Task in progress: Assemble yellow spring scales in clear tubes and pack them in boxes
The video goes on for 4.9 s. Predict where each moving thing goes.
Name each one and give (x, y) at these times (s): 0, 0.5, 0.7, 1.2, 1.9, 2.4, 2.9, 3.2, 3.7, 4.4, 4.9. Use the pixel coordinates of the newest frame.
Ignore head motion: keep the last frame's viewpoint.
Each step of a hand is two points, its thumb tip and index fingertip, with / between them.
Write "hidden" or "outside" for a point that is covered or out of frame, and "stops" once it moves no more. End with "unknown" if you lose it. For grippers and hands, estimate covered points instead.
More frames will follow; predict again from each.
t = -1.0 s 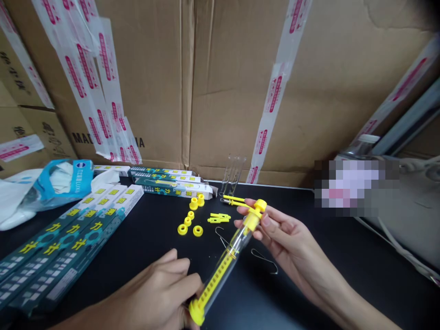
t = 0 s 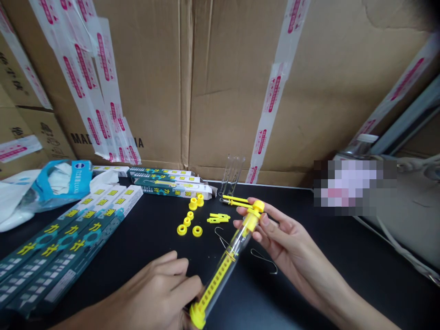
yellow spring scale in clear tube: (229, 260) (228, 257) (229, 257) (229, 257) (228, 258) (228, 258) (228, 258) (225, 257) (223, 254) (222, 253) (220, 257)
left hand: (182, 309)/(191, 315) (177, 305)/(184, 329) (181, 304)/(181, 328) (187, 303)/(182, 320) (174, 297)/(184, 328) (174, 300)/(184, 328) (174, 299)/(185, 327) (174, 303)/(177, 323) (172, 291)/(177, 317) (167, 287)/(171, 314) (165, 294)/(169, 317)
right hand: (256, 213)/(248, 199) (258, 213)/(249, 195) (259, 211)/(250, 191) (259, 212)/(252, 206) (256, 212)/(249, 203) (253, 211)/(248, 206) (256, 212)/(246, 201) (255, 212)/(257, 218) (256, 210)/(247, 207) (259, 212)/(249, 204) (255, 214)/(248, 204)

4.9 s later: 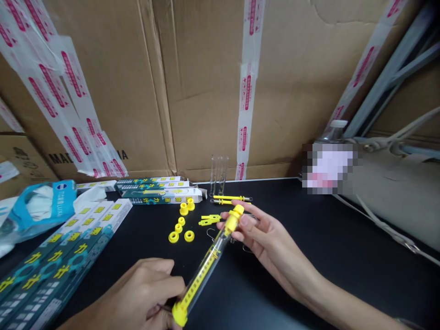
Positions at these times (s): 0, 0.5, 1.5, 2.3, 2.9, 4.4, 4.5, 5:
left hand: (160, 307)/outside (155, 311)/(167, 326) (161, 311)/outside (157, 309)/outside (165, 301)/(175, 322) (160, 312)/(171, 329) (161, 314)/(173, 326) (164, 309)/(177, 318)
right hand: (237, 214)/(232, 204) (236, 215)/(226, 209) (235, 217)/(237, 220) (236, 217)/(231, 201) (238, 215)/(231, 196) (238, 215)/(232, 198) stops

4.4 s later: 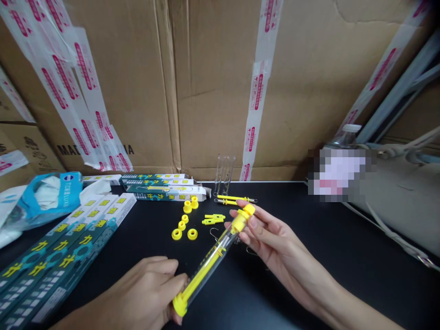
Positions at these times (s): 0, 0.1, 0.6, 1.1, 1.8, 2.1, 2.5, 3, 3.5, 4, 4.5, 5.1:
left hand: (161, 307)/(172, 324) (163, 309)/(174, 322) (165, 304)/(178, 313) (167, 304)/(179, 314) (163, 304)/(178, 317) (166, 304)/(179, 319) (170, 304)/(179, 316) (163, 306)/(176, 323) (169, 308)/(176, 322) (162, 304)/(177, 319) (171, 305)/(179, 318) (167, 305)/(178, 321)
right hand: (245, 215)/(238, 198) (246, 215)/(239, 197) (247, 216)/(241, 200) (244, 216)/(246, 217) (244, 216)/(245, 217) (246, 217)/(238, 199) (245, 217)/(241, 213) (246, 217)/(238, 204) (246, 216)/(241, 204) (247, 216)/(242, 216) (247, 216)/(240, 205) (246, 216)/(241, 203)

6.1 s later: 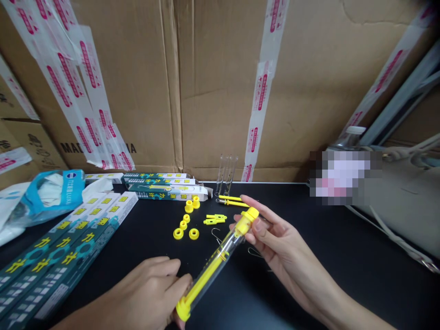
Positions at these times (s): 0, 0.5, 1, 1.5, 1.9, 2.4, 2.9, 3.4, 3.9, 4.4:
yellow spring scale in clear tube: (219, 260) (219, 261) (218, 262) (218, 261) (218, 262) (219, 261) (219, 261) (214, 224) (212, 226) (211, 226)
left hand: (171, 303)/(180, 318) (167, 302)/(176, 321) (171, 304)/(175, 322) (174, 300)/(178, 321) (173, 302)/(176, 323) (176, 300)/(179, 318) (168, 304)/(176, 325) (180, 240)/(185, 246) (183, 235)/(186, 240) (182, 236)/(185, 243)
right hand: (251, 216)/(244, 199) (250, 218)/(248, 218) (249, 218)/(243, 211) (250, 217)/(243, 200) (248, 217)/(240, 213) (250, 217)/(244, 201) (247, 217)/(242, 218) (256, 210)/(248, 194) (252, 214)/(244, 203) (250, 214)/(243, 204)

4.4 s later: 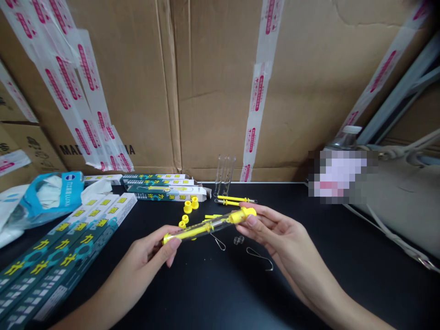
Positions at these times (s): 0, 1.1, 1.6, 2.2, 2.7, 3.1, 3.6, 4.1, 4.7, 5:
yellow spring scale in clear tube: (209, 226) (197, 231) (192, 249) (183, 268) (179, 269) (165, 264) (160, 265) (160, 262) stops
metal wire handle loop: hidden hidden (251, 223) (251, 223) (251, 223) (251, 223) (251, 223) (255, 230) (254, 225) (241, 225)
left hand: (180, 236)/(184, 244) (168, 224)/(164, 244) (167, 233)/(166, 248) (203, 288)/(195, 266) (191, 279)/(206, 265) (194, 268)/(195, 255) (194, 262)/(188, 256) (188, 259)/(196, 255) (191, 259)/(198, 251) (191, 254)/(199, 248)
right hand: (247, 214)/(241, 204) (230, 233)/(226, 219) (218, 255)/(218, 248) (208, 276)/(209, 262) (210, 296)/(207, 268) (237, 241)/(235, 242) (254, 213)/(243, 211) (247, 219)/(242, 220) (261, 212)/(252, 215) (246, 213)/(244, 215)

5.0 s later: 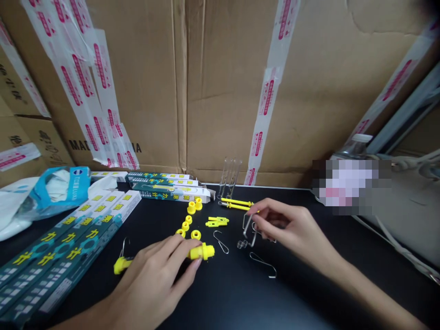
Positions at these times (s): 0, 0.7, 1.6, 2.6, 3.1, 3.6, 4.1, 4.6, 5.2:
yellow spring scale in clear tube: (166, 258) (168, 257) (168, 259) (166, 274) (166, 272) (166, 272) (167, 273) (165, 272) (161, 277)
metal wire handle loop: (253, 229) (212, 255) (215, 268) (205, 265) (201, 264) (199, 265) (203, 260) (203, 261) (196, 260)
left hand: (195, 255)/(203, 249) (193, 259)/(203, 237) (205, 262)/(202, 254) (205, 267)/(207, 264) (203, 264)/(205, 261) (205, 261)/(203, 262) (207, 261)/(209, 256) (202, 268)/(204, 266) (203, 276)/(209, 270)
right hand: (252, 217)/(250, 218) (225, 248)/(234, 260) (215, 266)/(219, 280) (215, 248)/(225, 286) (213, 247)/(223, 287) (213, 246)/(219, 284) (214, 247)/(225, 279) (213, 244)/(225, 278) (212, 241)/(222, 276)

